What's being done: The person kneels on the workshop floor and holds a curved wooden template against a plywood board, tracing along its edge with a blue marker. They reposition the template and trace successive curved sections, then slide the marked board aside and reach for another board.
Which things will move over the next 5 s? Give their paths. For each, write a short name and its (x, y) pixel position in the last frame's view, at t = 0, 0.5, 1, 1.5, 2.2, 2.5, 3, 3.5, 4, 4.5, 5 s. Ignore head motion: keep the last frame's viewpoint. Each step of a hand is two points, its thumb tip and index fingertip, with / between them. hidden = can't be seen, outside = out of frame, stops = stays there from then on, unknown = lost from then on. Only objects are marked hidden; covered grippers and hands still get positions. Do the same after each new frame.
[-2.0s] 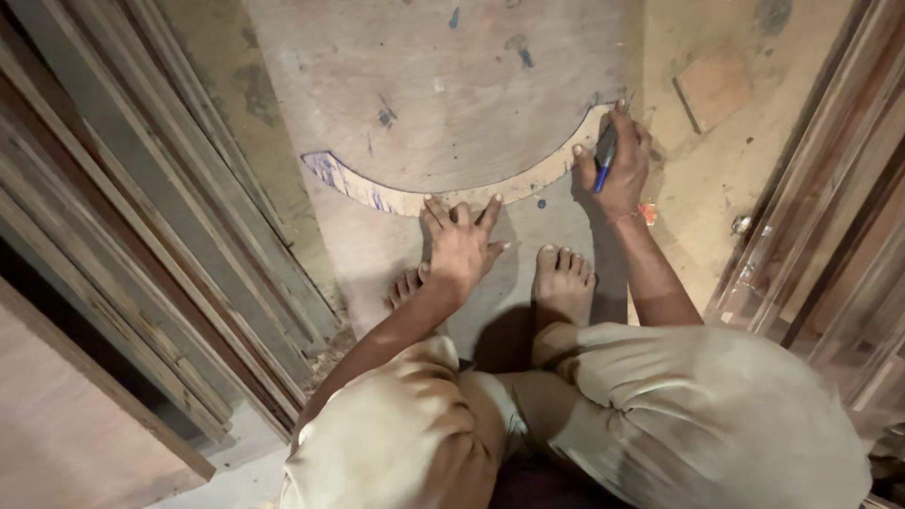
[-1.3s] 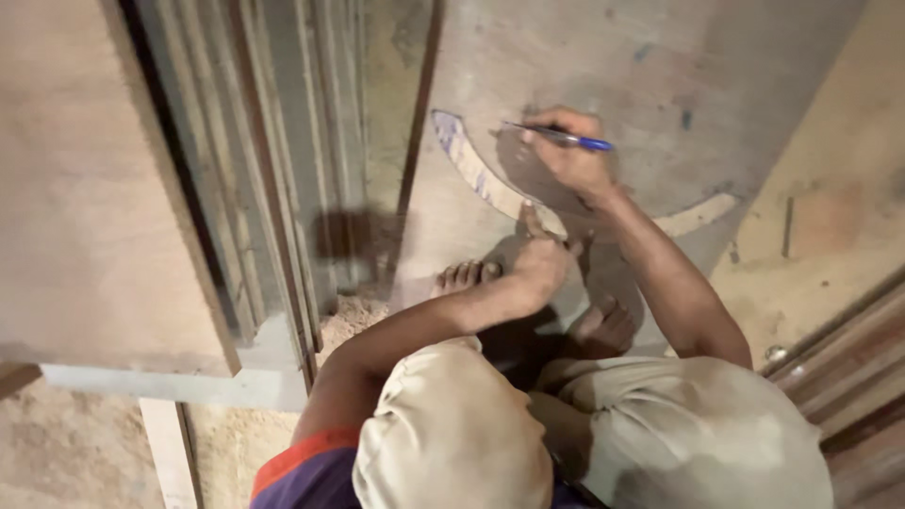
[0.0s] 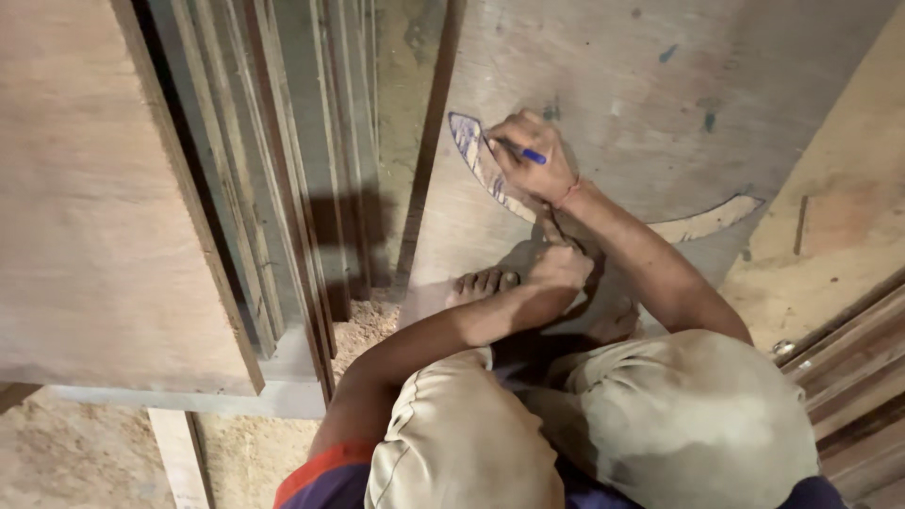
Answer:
curved wooden template: (526, 211) (522, 209) (563, 230) (562, 230) (563, 228) (575, 229) (589, 235) (573, 236) (624, 235) (613, 237) (626, 238)
blue pen: (515, 147) (585, 217) (733, 223) (774, 194) (836, 227) (794, 250) (759, 264) (633, 300) (508, 270) (446, 191) (505, 275)
left hand: (572, 277)/(575, 269) (568, 268)/(578, 250) (568, 284)/(600, 234) (568, 284)/(599, 237) (554, 262)/(595, 233) (551, 222)/(585, 233) (579, 236)/(574, 234) (596, 238)/(582, 221) (610, 239)/(597, 219) (611, 238)/(610, 225) (602, 229)/(616, 227)
right hand: (493, 145)/(491, 138) (574, 225)/(571, 218) (714, 227)/(714, 221) (754, 203)/(751, 198) (796, 218)/(798, 212) (769, 230)/(776, 223) (748, 244)/(753, 242) (626, 291)/(635, 268) (497, 243)/(494, 220) (448, 165)/(441, 137) (492, 243)/(487, 219)

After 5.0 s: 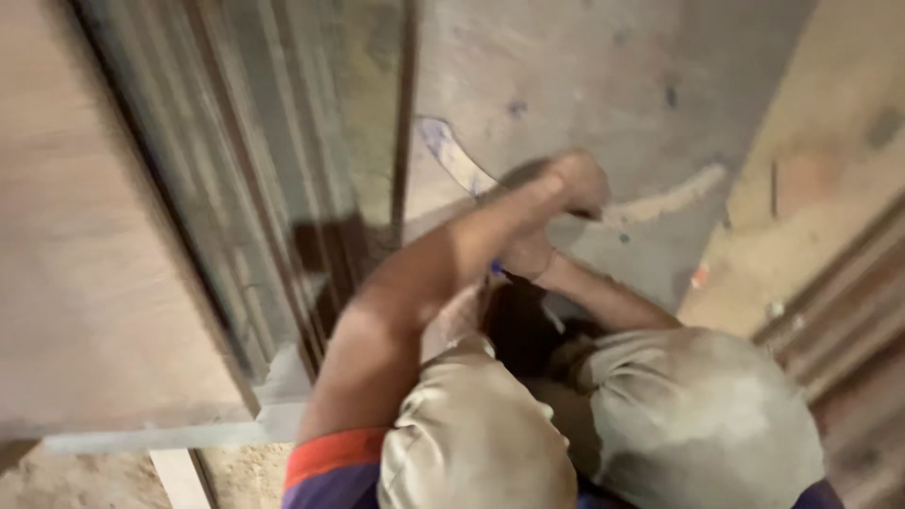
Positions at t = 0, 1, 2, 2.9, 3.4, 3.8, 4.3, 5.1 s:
curved wooden template: (611, 216) (569, 220) (545, 252) (563, 256) (558, 256) (546, 257) (545, 257) (558, 256)
blue pen: (496, 266) (710, 217) (695, 257) (695, 256) (695, 258) (695, 261) (688, 262) (700, 257)
left hand: (586, 210)/(600, 207) (477, 169)/(465, 118) (458, 215)/(431, 178) (457, 212)/(433, 179) (450, 213)/(433, 189) stops
right hand: (480, 236)/(471, 212) (705, 194)/(742, 172) (691, 236)/(716, 219) (683, 235)/(712, 213) (682, 235)/(711, 214) (682, 239)/(713, 219) (678, 240)/(713, 218) (673, 236)/(718, 217)

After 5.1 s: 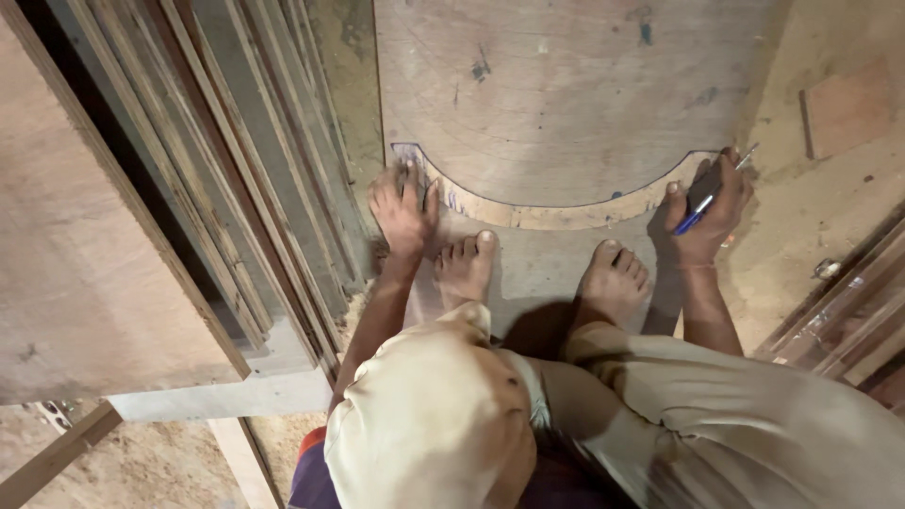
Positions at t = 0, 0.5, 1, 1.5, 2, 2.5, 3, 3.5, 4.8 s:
curved wooden template: (544, 218) (539, 221) (539, 217) (555, 217) (551, 217) (526, 211) (509, 208) (503, 209) (525, 220)
blue pen: (704, 205) (703, 211) (702, 210) (712, 200) (717, 198) (480, 132) (423, 121) (446, 150) (728, 149)
left hand: (433, 186)/(411, 165) (517, 272)/(518, 226) (533, 279)/(544, 221) (548, 275)/(547, 217) (543, 268)/(549, 212) (541, 253)/(552, 211) (538, 244)/(549, 211) (537, 254)/(550, 210) (527, 265)/(549, 222)
right hand: (672, 186)/(721, 157) (676, 188)/(737, 162) (676, 190)/(737, 161) (676, 182)/(735, 153) (678, 181)/(739, 153) (451, 143)/(445, 135) (402, 135)/(398, 129) (422, 150)/(415, 145) (712, 162)/(697, 156)

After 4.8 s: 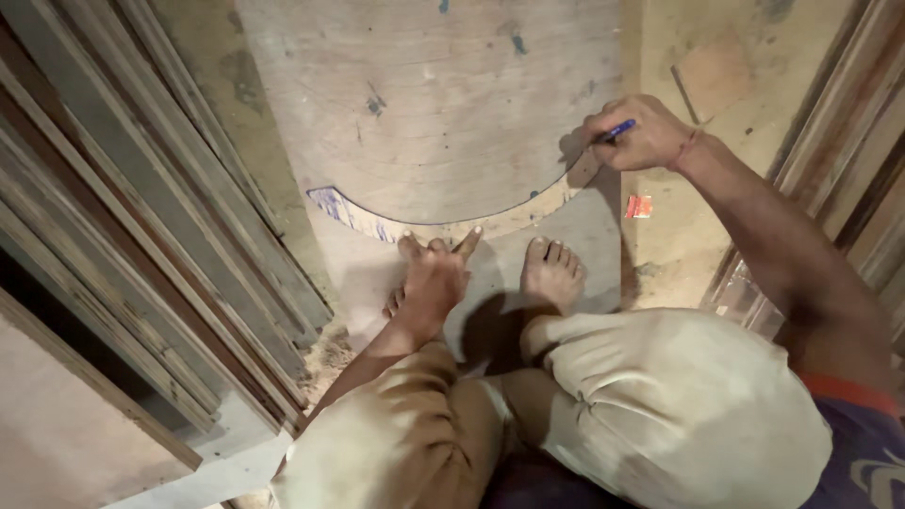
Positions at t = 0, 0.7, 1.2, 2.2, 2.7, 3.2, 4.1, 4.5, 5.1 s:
curved wooden template: (455, 232) (457, 231) (461, 229) (473, 231) (500, 222) (496, 223) (488, 227) (470, 232) (515, 212)
blue pen: (614, 131) (637, 121) (681, 125) (576, 257) (464, 290) (343, 222) (502, 284) (634, 205) (586, 336)
left hand: (467, 274)/(478, 229) (461, 269)/(477, 226) (467, 276)/(477, 229) (464, 212)/(491, 221) (472, 220)/(486, 222) (488, 212)/(497, 213) (482, 212)/(496, 214) (477, 215)/(485, 219) (495, 219)/(500, 213)
right hand: (604, 146)/(590, 143) (615, 137)/(602, 132) (644, 127)/(644, 121) (559, 240)/(558, 228) (454, 274)/(440, 257) (365, 258)/(342, 230) (502, 281)/(485, 265) (602, 189)/(603, 183) (551, 282)/(550, 272)

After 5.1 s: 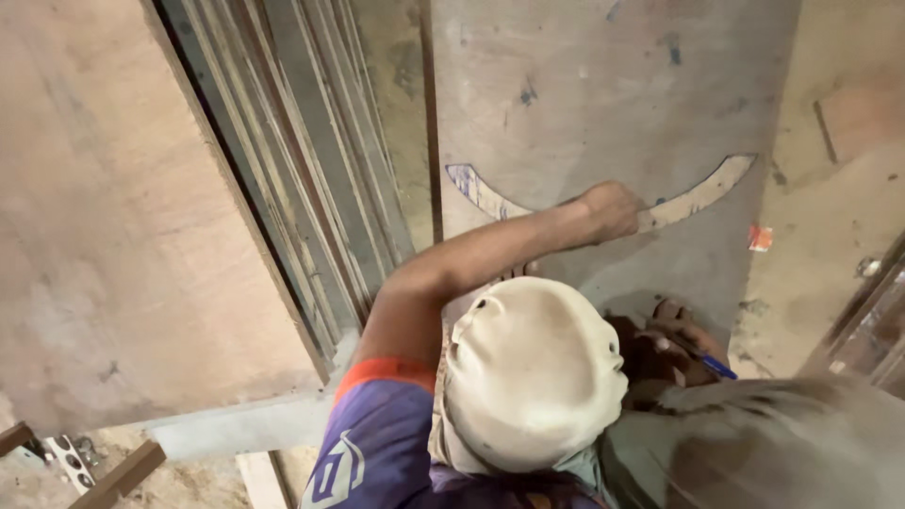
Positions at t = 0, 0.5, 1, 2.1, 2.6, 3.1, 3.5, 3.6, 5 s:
curved wooden template: (643, 221) (587, 224) (588, 226) (599, 269) (566, 276) (596, 268) stops
blue pen: (707, 359) (766, 255) (753, 197) (746, 253) (745, 251) (747, 248) (746, 249) (742, 253) (759, 239)
left hand: (620, 225)/(625, 221) (631, 266)/(622, 259) (598, 315)/(605, 302) (488, 233)/(451, 206) (478, 240)/(444, 213) (482, 235)/(450, 208) (483, 236)/(451, 209) (486, 240)/(455, 210) (621, 320)/(608, 266)
right hand: (673, 297)/(671, 287) (755, 226)/(767, 208) (731, 182)/(776, 154) (722, 229)/(762, 205) (718, 233)/(758, 205) (718, 232)/(761, 200) (716, 231)/(761, 203) (713, 233)/(759, 203) (716, 230)/(778, 199)

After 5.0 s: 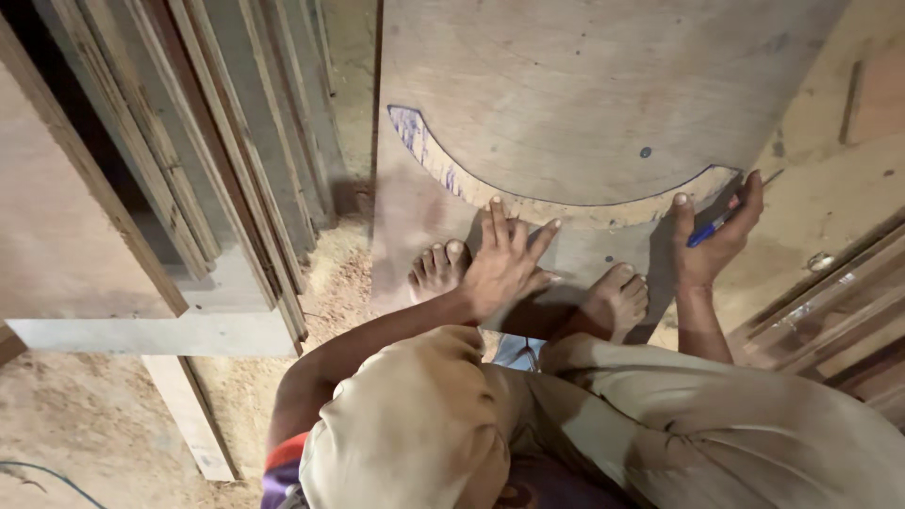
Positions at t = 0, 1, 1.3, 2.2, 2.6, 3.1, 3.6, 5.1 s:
curved wooden template: (549, 213) (517, 204) (519, 207) (465, 184) (518, 214) (524, 214) (530, 214) (547, 220)
blue pen: (723, 218) (433, 87) (428, 95) (492, 180) (575, 218) (727, 192) (773, 175) (745, 248)
left hand: (554, 278)/(555, 218) (553, 261)/(552, 217) (547, 259)/(548, 222) (548, 269)/(548, 227) (534, 274)/(535, 230) (548, 279)/(551, 221) (540, 277)/(550, 222) (532, 197)/(567, 218)
right hand: (682, 198)/(759, 177) (401, 95)/(396, 90) (402, 103)/(396, 98) (476, 182)/(462, 168) (560, 218)/(555, 214) (715, 194)/(709, 189) (745, 181)/(737, 166) (728, 214)/(736, 208)

